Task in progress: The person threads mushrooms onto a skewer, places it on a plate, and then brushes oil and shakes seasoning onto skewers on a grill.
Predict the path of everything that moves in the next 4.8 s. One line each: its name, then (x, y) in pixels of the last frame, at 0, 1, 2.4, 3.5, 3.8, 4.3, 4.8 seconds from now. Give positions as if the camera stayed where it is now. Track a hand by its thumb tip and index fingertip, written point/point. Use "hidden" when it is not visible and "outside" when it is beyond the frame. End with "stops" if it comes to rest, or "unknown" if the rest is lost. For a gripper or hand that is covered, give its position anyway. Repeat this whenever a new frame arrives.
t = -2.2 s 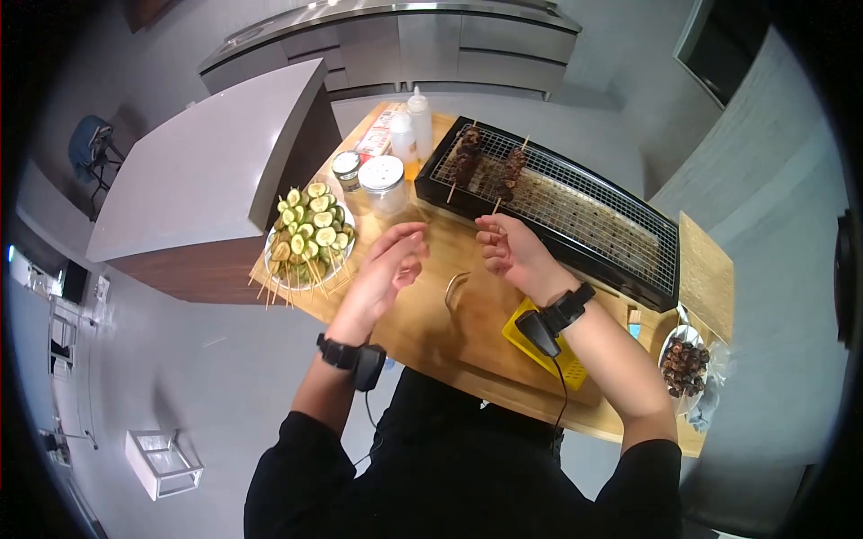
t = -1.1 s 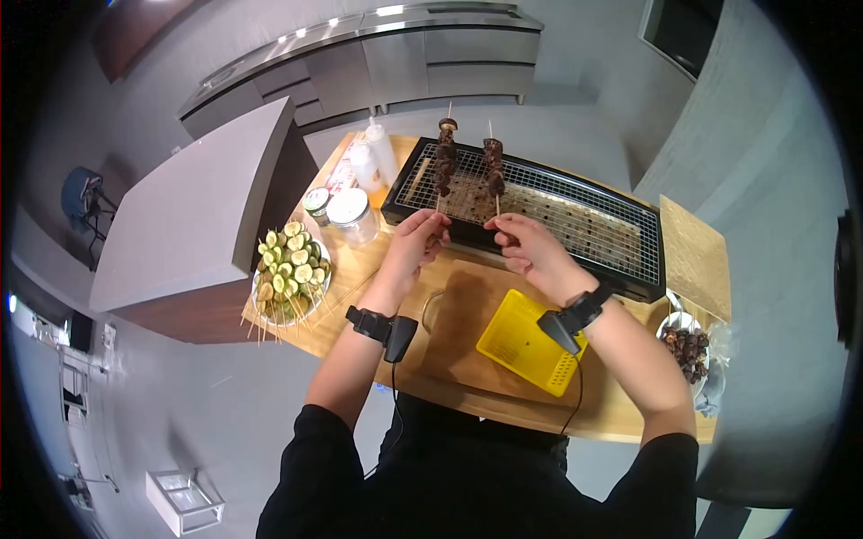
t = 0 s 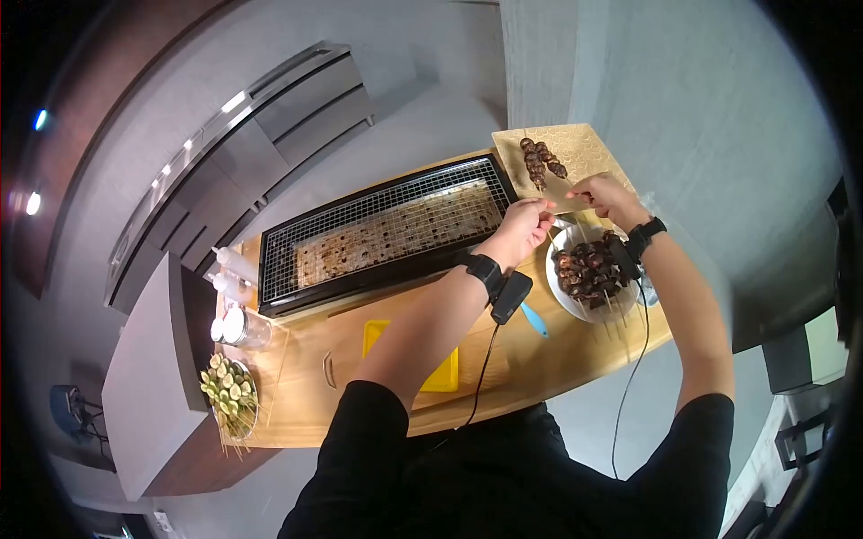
mushroom skewer: (534, 166) (539, 182) stops
mushroom skewer: hidden (579, 265) (479, 229) (286, 246) (286, 244) (290, 240) (293, 243)
mushroom skewer: hidden hidden (519, 227) (314, 238) (314, 240) (311, 246) (309, 249)
left hand: (544, 201)/(553, 206) (589, 286)/(593, 281) (488, 333)/(499, 341) (284, 279)/(289, 299) (283, 273)/(288, 294) (280, 275)/(291, 278) (286, 280)/(288, 290)
right hand: (576, 190)/(576, 196) (627, 241)/(625, 244) (537, 306)/(536, 317) (315, 284)/(321, 286) (315, 286)/(321, 287) (316, 293)/(321, 292) (316, 301)/(321, 300)

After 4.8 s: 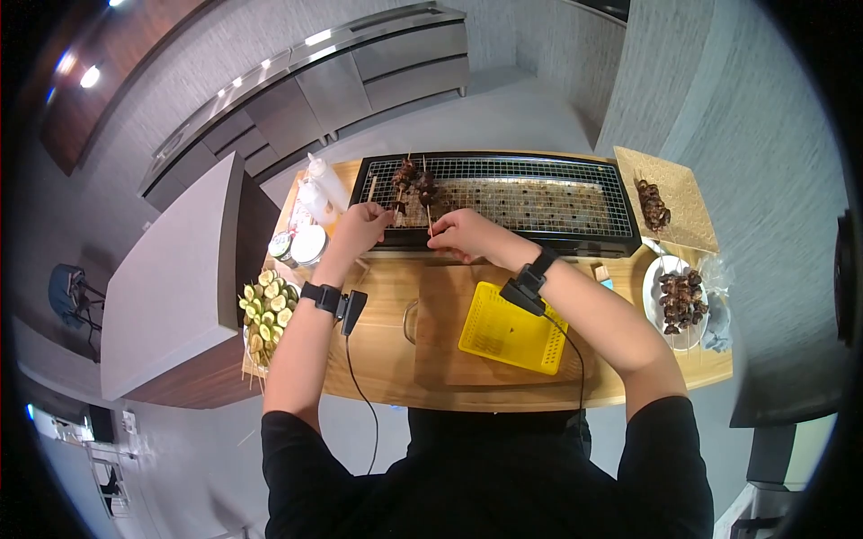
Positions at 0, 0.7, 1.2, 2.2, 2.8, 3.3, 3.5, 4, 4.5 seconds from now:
mushroom skewer: hidden (672, 304) (672, 304) (632, 215) (475, 181) (470, 186) stops
mushroom skewer: hidden (692, 301) (688, 303) (676, 262) (532, 183) (536, 183) (542, 188) stops
left hand: (391, 212)/(388, 224) (638, 377)/(640, 372) (681, 367)/(679, 369) (628, 294)/(622, 317) (484, 226)/(482, 241) (481, 237)/(485, 248) (484, 243)/(486, 253) (495, 254)/(488, 274) (638, 338)/(628, 346)
right hand: (430, 244)/(433, 245) (688, 332)/(687, 325) (696, 350)/(693, 360) (674, 319)/(671, 331) (547, 228)/(547, 239) (537, 234)/(536, 241) (541, 243)/(540, 248) (607, 278)/(602, 280) (705, 347)/(705, 352)

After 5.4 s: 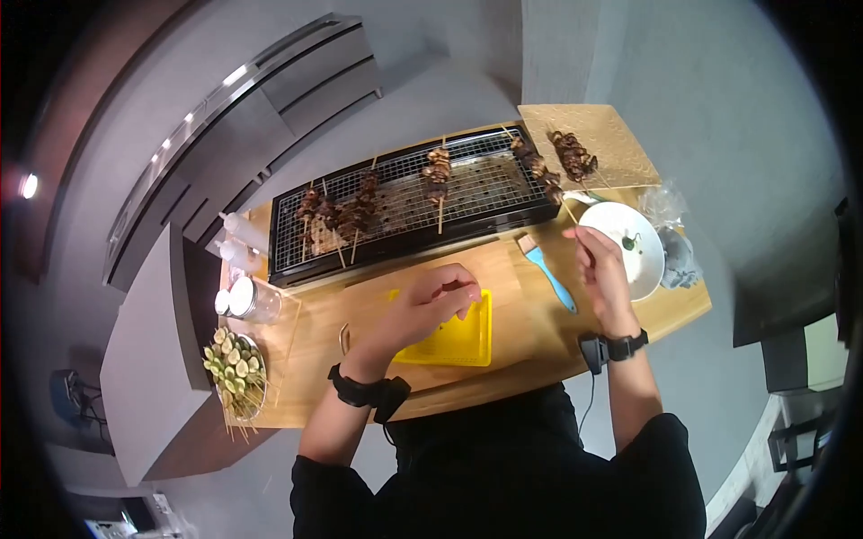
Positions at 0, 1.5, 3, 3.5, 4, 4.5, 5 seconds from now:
mushroom skewer: (363, 203) (366, 199) (380, 189) stops
mushroom skewer: (538, 168) (488, 165) stops
left hand: (476, 294)/(476, 300) (359, 253)/(348, 254) (391, 237)/(379, 248) (318, 237)/(307, 251) (303, 247)/(293, 255) (296, 241)/(291, 241) (287, 245)/(287, 247)
right hand: (582, 230)/(568, 235) (436, 224)/(431, 234) (450, 229)/(446, 239) (417, 247)/(429, 265) (332, 261)/(340, 265) (331, 251)/(333, 259) (330, 255)/(333, 255)

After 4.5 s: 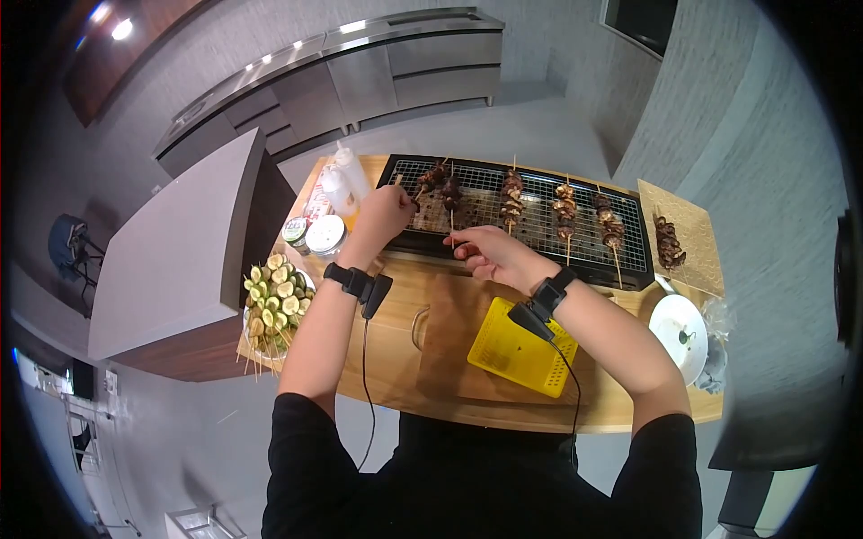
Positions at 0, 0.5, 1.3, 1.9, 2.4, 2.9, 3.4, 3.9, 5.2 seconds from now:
mushroom skewer: (663, 243) (663, 243) (663, 243) (663, 243) (663, 243) (663, 243) (663, 243) (667, 246) (667, 321)
mushroom skewer: (674, 243) (674, 243) (674, 243) (674, 243) (674, 243) (674, 243) (674, 243) (675, 248) (696, 331)
mushroom skewer: (430, 179) (416, 183) stops
left hand: (413, 206)/(407, 204) (403, 207)/(400, 208) (400, 216)/(389, 221) (401, 221)/(385, 228) (417, 233)/(397, 243) (491, 294)/(482, 303) (693, 298)/(691, 299) (697, 288)/(691, 289) (676, 368)/(678, 365)
right hand: (456, 234)/(453, 243) (454, 238)/(458, 239) (448, 245)/(449, 247) (447, 247)/(442, 251) (477, 269)/(470, 276) (687, 282)/(680, 278) (692, 277)/(693, 275) (686, 277)/(688, 275) (700, 375)/(701, 378)

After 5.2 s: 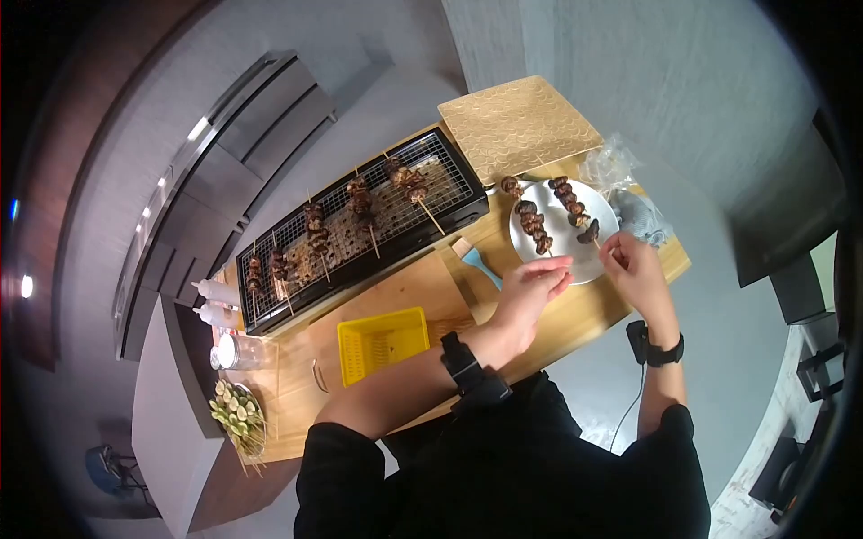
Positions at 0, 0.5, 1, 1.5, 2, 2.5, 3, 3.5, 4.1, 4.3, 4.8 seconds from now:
mushroom skewer: (531, 222) (548, 240) (541, 232) (541, 232) hidden hidden hidden hidden hidden hidden hidden
squeeze bottle of oil: (218, 315) (218, 315) (218, 315) (218, 315) (218, 315) (218, 315) (209, 317) (173, 269) (249, 259) stops
left hand: (562, 270)/(568, 262) (576, 297)/(582, 291) (564, 319)/(570, 312) (334, 332)/(345, 330) (231, 326)/(244, 334) (240, 329)/(256, 339) (242, 330)/(260, 338) (242, 329)/(259, 340) (247, 322)/(266, 333) (247, 322)/(264, 332) (247, 322)/(259, 329)
right hand: (607, 254)/(610, 256) (605, 270)/(609, 270) (604, 263)/(608, 261) (519, 255)/(519, 262) (278, 314)/(275, 312) (216, 322)/(210, 295) (205, 330)/(209, 306) (162, 284)/(161, 261) (251, 275)/(241, 255) (256, 277)/(242, 261) (253, 269)/(241, 258)

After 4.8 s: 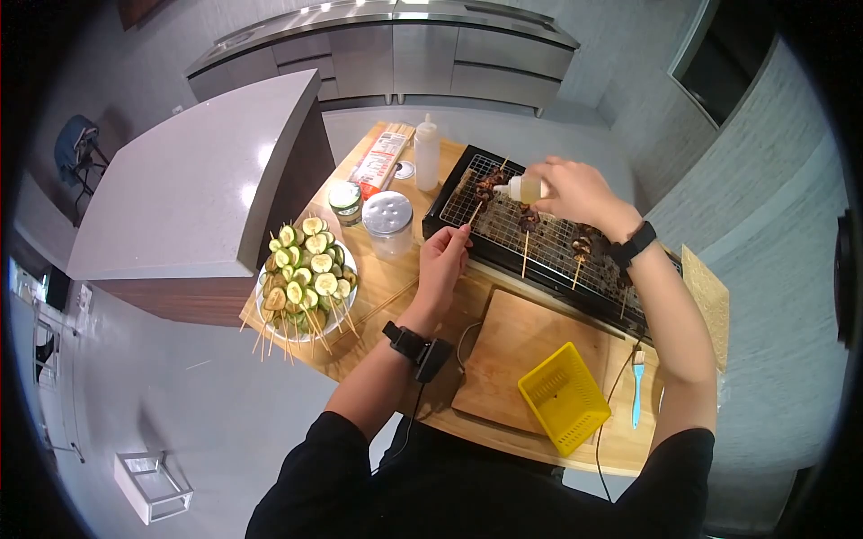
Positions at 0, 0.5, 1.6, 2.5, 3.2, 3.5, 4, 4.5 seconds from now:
squeeze bottle of oil: (534, 189) (542, 179) (540, 178) (545, 188) (548, 193) (547, 194) (563, 191) (582, 207)
left hand: (465, 225)/(467, 244) (464, 226)/(467, 242) (454, 222)/(462, 242) (461, 226)/(463, 246) (470, 230)/(467, 251) (461, 226)/(459, 248) (492, 242)/(486, 273) (517, 265)/(524, 275)
right hand: (540, 203)/(534, 177) (547, 196)/(544, 172) (548, 194)/(542, 168) (553, 206)/(545, 178) (556, 212)/(548, 183) (554, 214)/(549, 184) (569, 210)/(564, 184) (589, 227)/(586, 201)

